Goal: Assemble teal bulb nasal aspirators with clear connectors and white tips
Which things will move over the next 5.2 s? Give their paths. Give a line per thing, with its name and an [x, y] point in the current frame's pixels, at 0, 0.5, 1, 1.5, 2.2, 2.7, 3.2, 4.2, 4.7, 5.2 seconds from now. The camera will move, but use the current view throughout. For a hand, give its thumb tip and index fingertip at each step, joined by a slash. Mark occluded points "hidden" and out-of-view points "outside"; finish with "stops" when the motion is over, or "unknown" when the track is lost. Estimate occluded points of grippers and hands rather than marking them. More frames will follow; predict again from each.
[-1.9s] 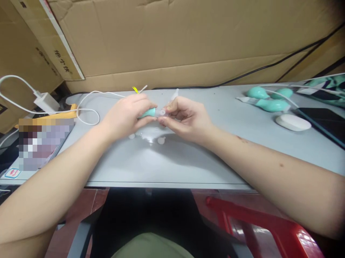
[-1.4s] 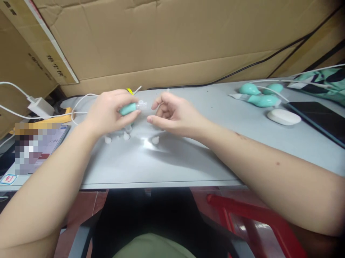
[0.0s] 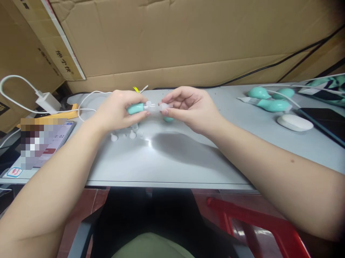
teal rubber bulb: [135, 109] [138, 111] [138, 111] [139, 112] [141, 114] [140, 114] [148, 114] [150, 109] stops
clear plastic connector: [149, 107] [151, 109] [151, 108] [152, 110] [153, 112] [152, 111] [155, 112] [151, 98] stops
white pointed tip: [163, 108] [162, 109] [161, 108] [162, 111] [161, 113] [160, 111] [162, 112] [153, 90] stops
left hand: [148, 111]/[146, 109] [149, 114]/[148, 112] [150, 113]/[148, 113] [151, 115]/[150, 113] [151, 116]/[150, 111] [152, 115]/[151, 113] [157, 117]/[148, 113] [134, 87]/[133, 95] [138, 108]/[138, 111] [134, 124]/[133, 126]
right hand: [157, 114]/[164, 103] [156, 118]/[161, 104] [157, 113]/[157, 108] [157, 115]/[156, 115] [156, 119]/[157, 116] [162, 112]/[160, 113] [161, 115]/[163, 118] [148, 94]/[161, 97] [157, 83]/[156, 75] [149, 127]/[147, 133]

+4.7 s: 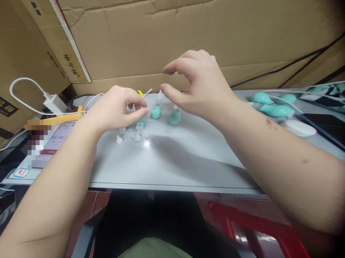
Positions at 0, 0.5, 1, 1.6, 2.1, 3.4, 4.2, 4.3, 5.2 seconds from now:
white pointed tip: [137, 137] [137, 137] [139, 137] [154, 109] [154, 112] [154, 116] [156, 118] [156, 118] [151, 130]
tiny clear valve insert: [147, 137] [147, 137] [146, 137] [161, 109] [160, 110] [159, 115] hidden hidden hidden
left hand: [145, 111]/[144, 114] [141, 127]/[139, 129] [131, 134]/[136, 140] [151, 116]/[143, 116] [150, 115]/[155, 114] [150, 116]/[147, 119] [149, 117]/[146, 124] [150, 117]/[146, 124] [146, 129]/[145, 133]
right hand: [163, 87]/[163, 79] [155, 130]/[152, 136] [150, 136]/[148, 143] [159, 108]/[159, 107] [158, 113]/[158, 110] [155, 118]/[159, 117] [152, 123]/[158, 115] [153, 122]/[159, 116] [165, 127]/[165, 132]

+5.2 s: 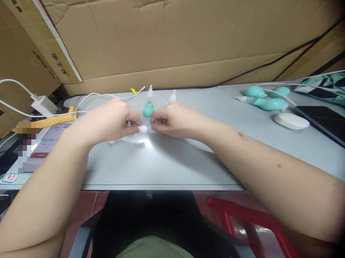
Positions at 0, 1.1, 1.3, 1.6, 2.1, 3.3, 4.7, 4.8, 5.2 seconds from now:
clear plastic connector: hidden [133, 128] [133, 127] [131, 127] [129, 128] [143, 101] [145, 105] stops
left hand: [138, 128]/[137, 132] [129, 129]/[135, 131] [124, 126]/[134, 127] unknown
right hand: [158, 125]/[158, 130] [165, 129]/[166, 135] [164, 129]/[165, 135] [162, 130]/[161, 135] [162, 131]/[163, 135] [143, 100]/[153, 104] [147, 109]/[153, 108] [147, 109]/[153, 108] [145, 113]/[154, 109]

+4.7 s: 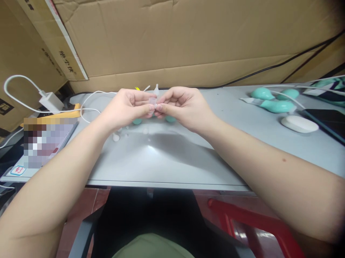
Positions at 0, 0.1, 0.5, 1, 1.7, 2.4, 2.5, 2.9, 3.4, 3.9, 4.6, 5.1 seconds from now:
clear plastic connector: [153, 102] [152, 103] [152, 104] [153, 109] [155, 110] [155, 109] [155, 110] [154, 104] stops
teal rubber bulb: [137, 121] [137, 121] [137, 121] [137, 121] [137, 121] [137, 121] [137, 121] [137, 121] [138, 116] [111, 75] [140, 108] [140, 108]
left hand: [162, 109]/[159, 102] [162, 110]/[160, 102] [165, 111]/[160, 107] [164, 110]/[165, 106] [158, 114]/[159, 105] [161, 111]/[157, 102] [160, 114]/[156, 103] [157, 105]/[154, 90] [139, 116]/[138, 113] [110, 64]/[118, 76] [145, 113]/[145, 110] [150, 113]/[149, 112]
right hand: [154, 107]/[159, 106] [154, 107]/[159, 106] [152, 111]/[159, 108] [152, 114]/[148, 110] [152, 114]/[148, 113] [150, 114]/[147, 112] [151, 114]/[147, 113] [153, 108]/[148, 105] [154, 107]/[156, 106] [154, 107]/[156, 104] [154, 108]/[156, 105] [151, 109]/[154, 101]

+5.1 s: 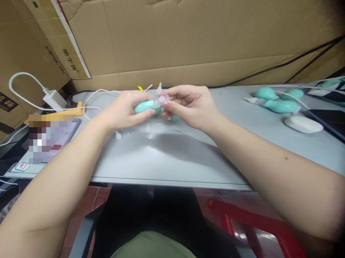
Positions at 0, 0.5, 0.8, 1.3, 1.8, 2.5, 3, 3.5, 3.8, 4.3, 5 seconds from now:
white pointed tip: [148, 129] [148, 129] [148, 129] [148, 129] [148, 129] [148, 129] [148, 129] [148, 131] [158, 128] [160, 122] [166, 103]
clear plastic connector: [161, 101] [161, 100] [161, 101] [162, 103] [163, 102] [162, 104] [159, 102] [148, 95] [148, 99] [149, 101] [153, 104]
teal rubber bulb: [144, 107] [145, 106] [145, 107] [146, 107] [146, 106] [148, 108] [144, 106] [134, 98] [135, 101] [135, 103] [139, 106]
left hand: [154, 111]/[152, 111] [155, 110]/[153, 110] [156, 111]/[151, 111] [158, 112]/[155, 109] [159, 109]/[156, 108] [156, 111]/[152, 110] [156, 109]/[154, 105] [143, 102]/[142, 99] [145, 105]/[142, 101] [145, 106]/[143, 103] [151, 110]/[150, 108]
right hand: [155, 107]/[158, 100] [155, 106]/[157, 102] [156, 108]/[156, 102] [157, 109]/[156, 104] [156, 106]/[155, 104] [157, 109]/[154, 109] [154, 107]/[150, 103] [150, 133]/[139, 131] [157, 133]/[152, 133] [156, 131]/[153, 121] [157, 111]/[163, 103]

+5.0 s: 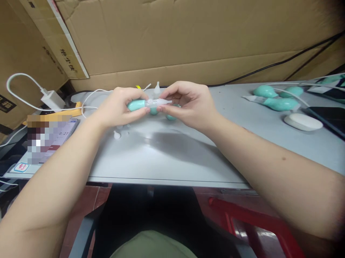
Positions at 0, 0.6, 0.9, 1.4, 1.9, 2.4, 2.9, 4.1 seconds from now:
white pointed tip: [162, 102] [162, 101] [162, 101] [161, 101] [161, 102] [161, 103] [161, 104] [155, 82]
clear plastic connector: [151, 103] [151, 102] [151, 102] [151, 102] [151, 102] [153, 104] [152, 103] [145, 89]
teal rubber bulb: [136, 105] [137, 105] [138, 105] [137, 105] [138, 105] [140, 107] [139, 106] [134, 97]
left hand: [149, 110]/[148, 107] [151, 109]/[150, 105] [149, 109]/[149, 104] [149, 108]/[149, 103] [151, 108]/[152, 105] [151, 108]/[151, 105] [152, 109]/[155, 108] [147, 97]/[145, 94]
right hand: [154, 110]/[161, 102] [154, 107]/[161, 103] [154, 107]/[163, 103] [157, 112]/[156, 104] [162, 105]/[155, 103] [162, 106]/[156, 107] [161, 105]/[159, 102] [161, 97]/[156, 77]

